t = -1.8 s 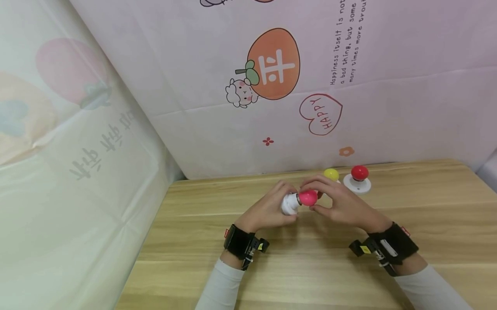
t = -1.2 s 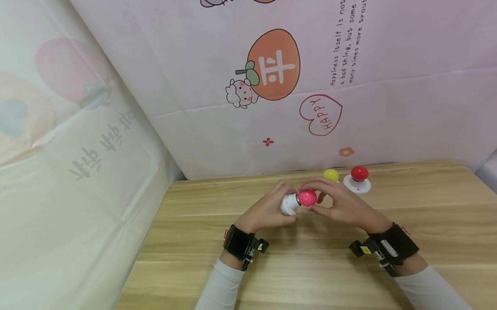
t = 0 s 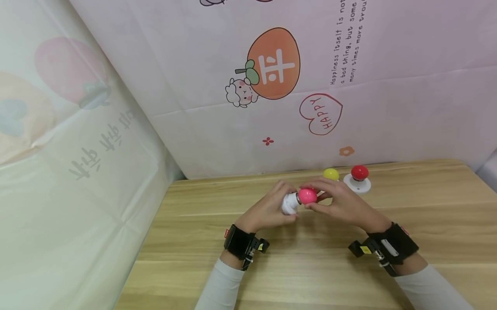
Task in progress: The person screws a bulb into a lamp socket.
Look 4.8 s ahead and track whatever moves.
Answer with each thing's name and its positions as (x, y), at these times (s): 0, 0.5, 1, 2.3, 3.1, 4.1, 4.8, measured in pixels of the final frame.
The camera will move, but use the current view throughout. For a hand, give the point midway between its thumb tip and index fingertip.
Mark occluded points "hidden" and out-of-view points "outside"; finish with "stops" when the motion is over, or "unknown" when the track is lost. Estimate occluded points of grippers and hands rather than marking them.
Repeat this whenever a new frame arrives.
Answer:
pink light bulb: (307, 196) (308, 196) (309, 195) (308, 191) (308, 186) (307, 177) (306, 176)
white lamp socket: (290, 203) (291, 203) (292, 203) (296, 201) (300, 196) (302, 189) (300, 188)
right hand: (309, 198) (310, 198) (310, 197) (309, 192) (311, 187) (310, 177) (308, 176)

